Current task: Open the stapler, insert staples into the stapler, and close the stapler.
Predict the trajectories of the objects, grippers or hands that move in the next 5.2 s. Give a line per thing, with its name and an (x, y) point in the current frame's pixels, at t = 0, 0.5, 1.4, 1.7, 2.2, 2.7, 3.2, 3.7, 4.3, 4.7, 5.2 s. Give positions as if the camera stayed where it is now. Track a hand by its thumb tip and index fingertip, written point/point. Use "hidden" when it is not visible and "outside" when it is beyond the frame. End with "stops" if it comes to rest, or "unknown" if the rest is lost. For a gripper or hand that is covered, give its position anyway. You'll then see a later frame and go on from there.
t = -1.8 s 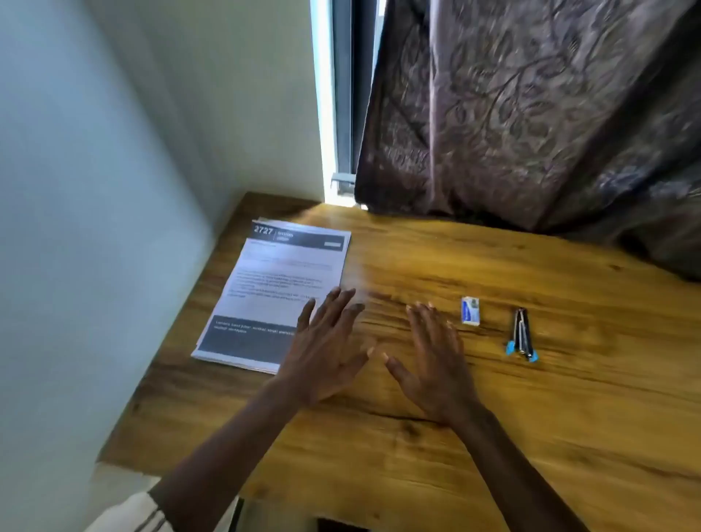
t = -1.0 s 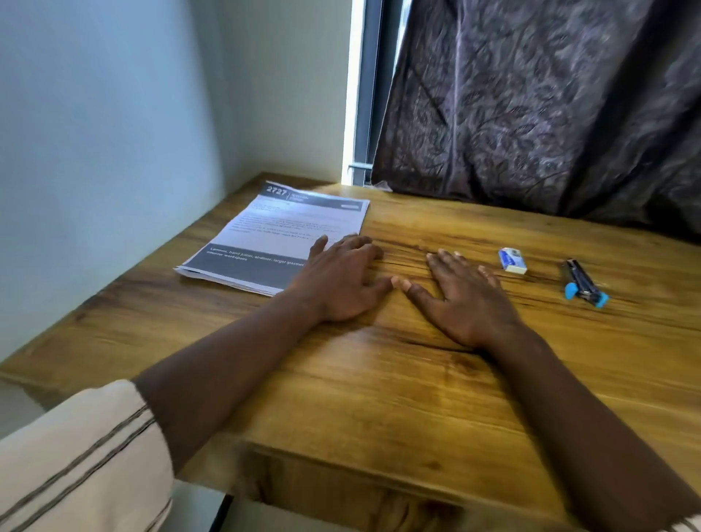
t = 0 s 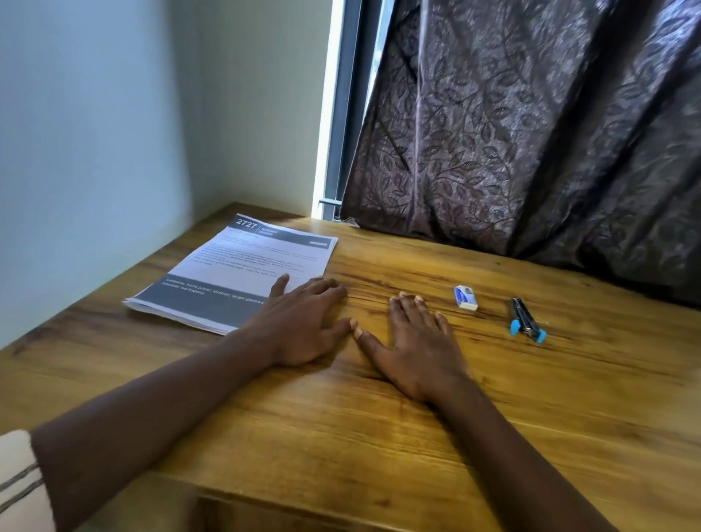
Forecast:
metal stapler with blue tips: (526, 320) (526, 320) (367, 271) (353, 273) (350, 274) (341, 274) (346, 270) (351, 265) (374, 286) (373, 326) (370, 340)
left hand: (355, 316)/(350, 282) (356, 317)/(350, 283) (352, 290)/(360, 235) (344, 279)/(355, 261) (347, 280)/(348, 267) (347, 281)/(345, 264) (349, 273)/(349, 257) (314, 231)/(316, 222) (320, 244)/(323, 229) (339, 263)/(353, 245) (348, 273)/(359, 248)
right hand: (357, 326)/(392, 293) (449, 290)/(478, 281) (367, 274)/(375, 255) (350, 272)/(359, 258) (353, 283)/(356, 247) (350, 281)/(345, 255) (354, 275)/(351, 250) (396, 255)/(396, 243) (379, 260)/(367, 274) (354, 268)/(336, 305) (344, 277)/(331, 308)

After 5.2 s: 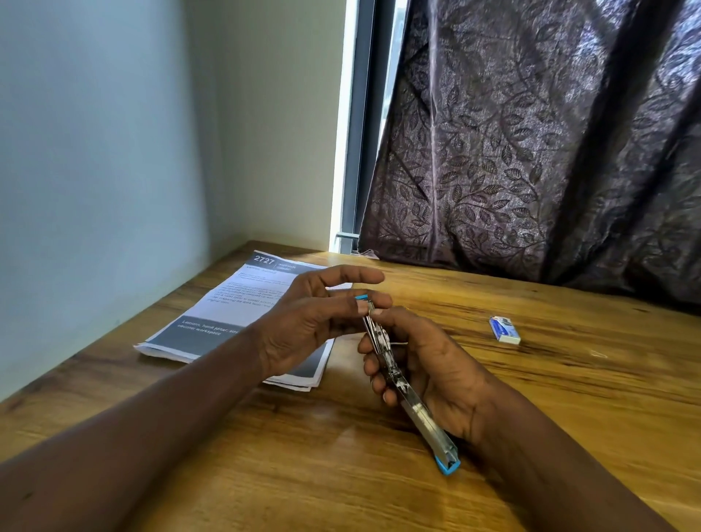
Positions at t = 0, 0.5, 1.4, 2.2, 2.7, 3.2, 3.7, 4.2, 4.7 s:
metal stapler with blue tips: (401, 384) (400, 388) (387, 343) (377, 349) (380, 360) (390, 365) (412, 347) (423, 353) (440, 362)
short strip of staples: hidden hidden hidden hidden hidden hidden (361, 341) (363, 360) (364, 360)
left hand: (372, 307)/(383, 278) (367, 309)/(378, 283) (341, 282)/(349, 272) (371, 327)/(372, 318) (370, 334)/(367, 333) (374, 337)/(372, 333) (359, 334)/(358, 336) (365, 348)/(362, 344) (374, 342)/(377, 317)
right hand: (368, 311)/(355, 347) (380, 333)/(352, 346) (378, 316)/(370, 298) (364, 344)/(360, 313) (365, 353)/(364, 311) (374, 350)/(369, 317) (402, 335)/(398, 303) (413, 337)/(412, 306) (426, 339)/(417, 321)

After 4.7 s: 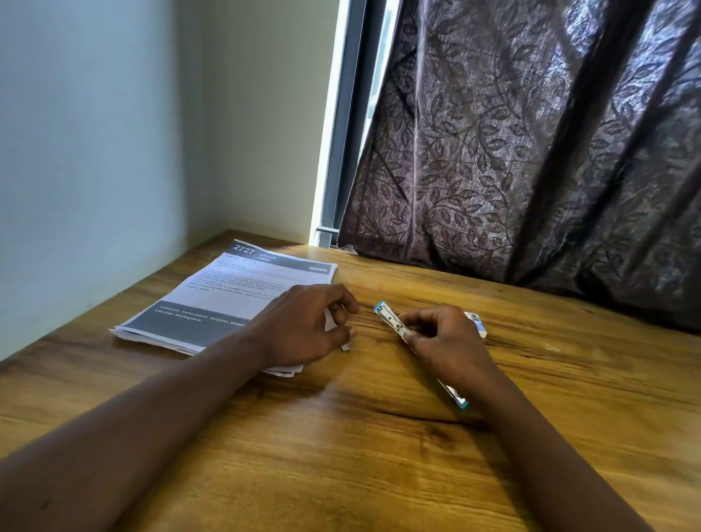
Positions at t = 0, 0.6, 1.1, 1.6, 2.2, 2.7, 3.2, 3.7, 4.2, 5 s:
small blue and white staple box: (476, 325) (464, 324) (424, 290) (371, 304) (376, 305) (383, 305) (384, 311) (389, 310) (389, 313) (386, 316)
left hand: (356, 331)/(359, 308) (363, 331)/(365, 310) (366, 323)/(366, 278) (361, 316)/(368, 282) (363, 314)/(368, 280) (340, 293)/(357, 278) (353, 309)/(362, 297) (359, 312)/(365, 299) (357, 314)/(355, 310) (359, 315)/(351, 315)
right hand: (404, 330)/(396, 314) (460, 310)/(485, 326) (429, 304)/(432, 286) (383, 320)/(376, 290) (388, 316)/(383, 300) (395, 314)/(389, 298) (393, 317)/(387, 303) (398, 317)/(390, 301) (397, 319)/(388, 305) (396, 323)/(384, 307)

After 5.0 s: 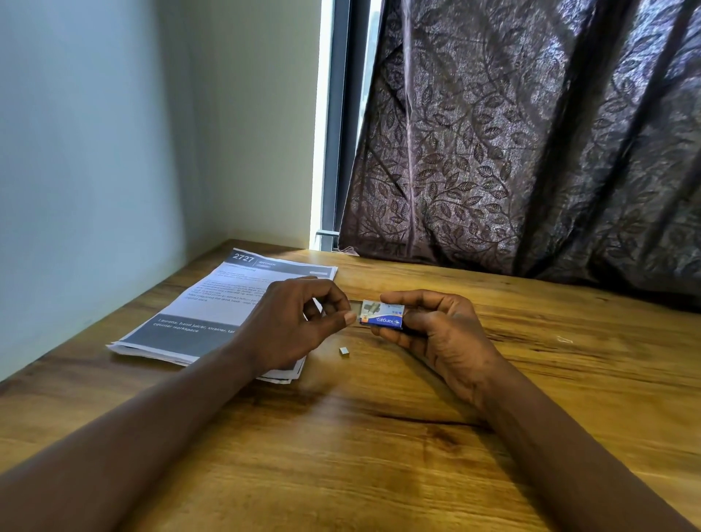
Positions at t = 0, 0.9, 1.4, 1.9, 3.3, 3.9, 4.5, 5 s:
small blue and white staple box: (380, 314) (400, 304) (398, 304) (397, 306) (378, 312) (375, 314) (367, 310) (364, 319)
short strip of staples: (344, 351) (344, 351) (344, 351) (345, 351) (351, 307) hidden hidden hidden
short strip of staples: (356, 318) (342, 336) (335, 346) stops
left hand: (355, 315)/(346, 315) (343, 317)/(334, 322) (340, 313)/(336, 319) (351, 348)/(351, 340) (342, 292)/(349, 287) (343, 304)/(348, 295) (345, 305)/(352, 295) (349, 304)/(358, 300)
right hand: (394, 321)/(380, 306) (414, 318)/(402, 299) (416, 316)/(401, 298) (413, 317)/(400, 299) (397, 321)/(381, 304) (391, 323)/(379, 305) (381, 324)/(366, 299) (375, 304)/(360, 314)

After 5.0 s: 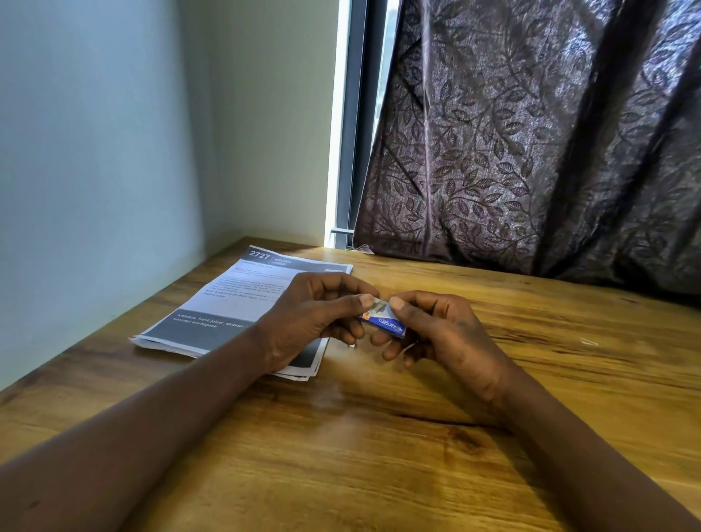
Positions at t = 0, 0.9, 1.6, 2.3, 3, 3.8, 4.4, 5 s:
metal stapler with blue tips: hidden (438, 355) (418, 323) (425, 356) (433, 371) (406, 370) (401, 370) (400, 372)
small blue and white staple box: (383, 317) (371, 373) stops
short strip of staples: (353, 346) (353, 346) hidden hidden hidden (387, 317) (389, 325) hidden
left hand: (368, 302)/(376, 297) (362, 320)/(369, 318) (359, 328)/(358, 329) (371, 302)/(376, 312) (374, 306)/(381, 313) (384, 310)/(391, 311) (386, 313)/(391, 315) (388, 319)/(389, 317)
right hand: (394, 302)/(379, 312) (419, 318)/(430, 332) (417, 328)/(421, 327) (397, 304)/(386, 318) (404, 307)/(380, 316) (389, 334)/(370, 316) (385, 337)/(376, 317) (408, 314)/(366, 304)

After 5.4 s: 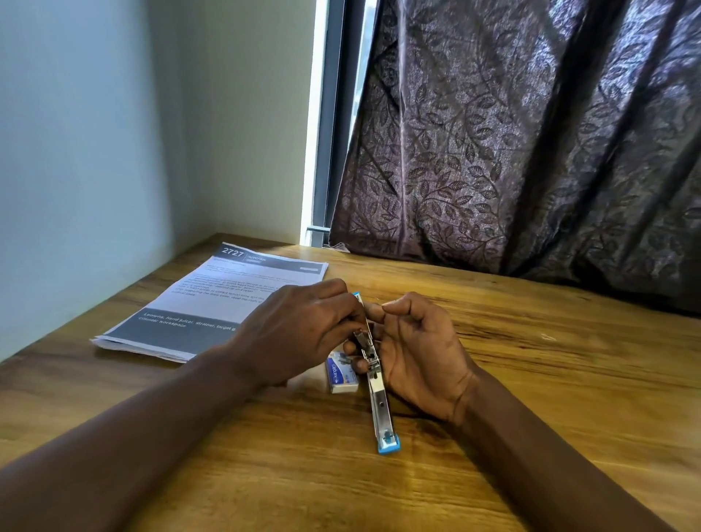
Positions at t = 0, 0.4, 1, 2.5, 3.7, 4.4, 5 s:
metal stapler with blue tips: (373, 371) (374, 369) (370, 366) (391, 369) (389, 301) (374, 297) (369, 306)
left hand: (362, 319)/(359, 318) (357, 328)/(370, 319) (356, 326)/(359, 316) (363, 327)/(354, 293) (334, 311)/(351, 299) (343, 317)/(360, 306) (359, 307)/(365, 317)
right hand: (381, 305)/(341, 313) (382, 313)/(338, 305) (379, 313)/(330, 303) (349, 324)/(349, 315) (412, 274)/(424, 266) (379, 287)/(390, 264) (377, 290)/(382, 266)

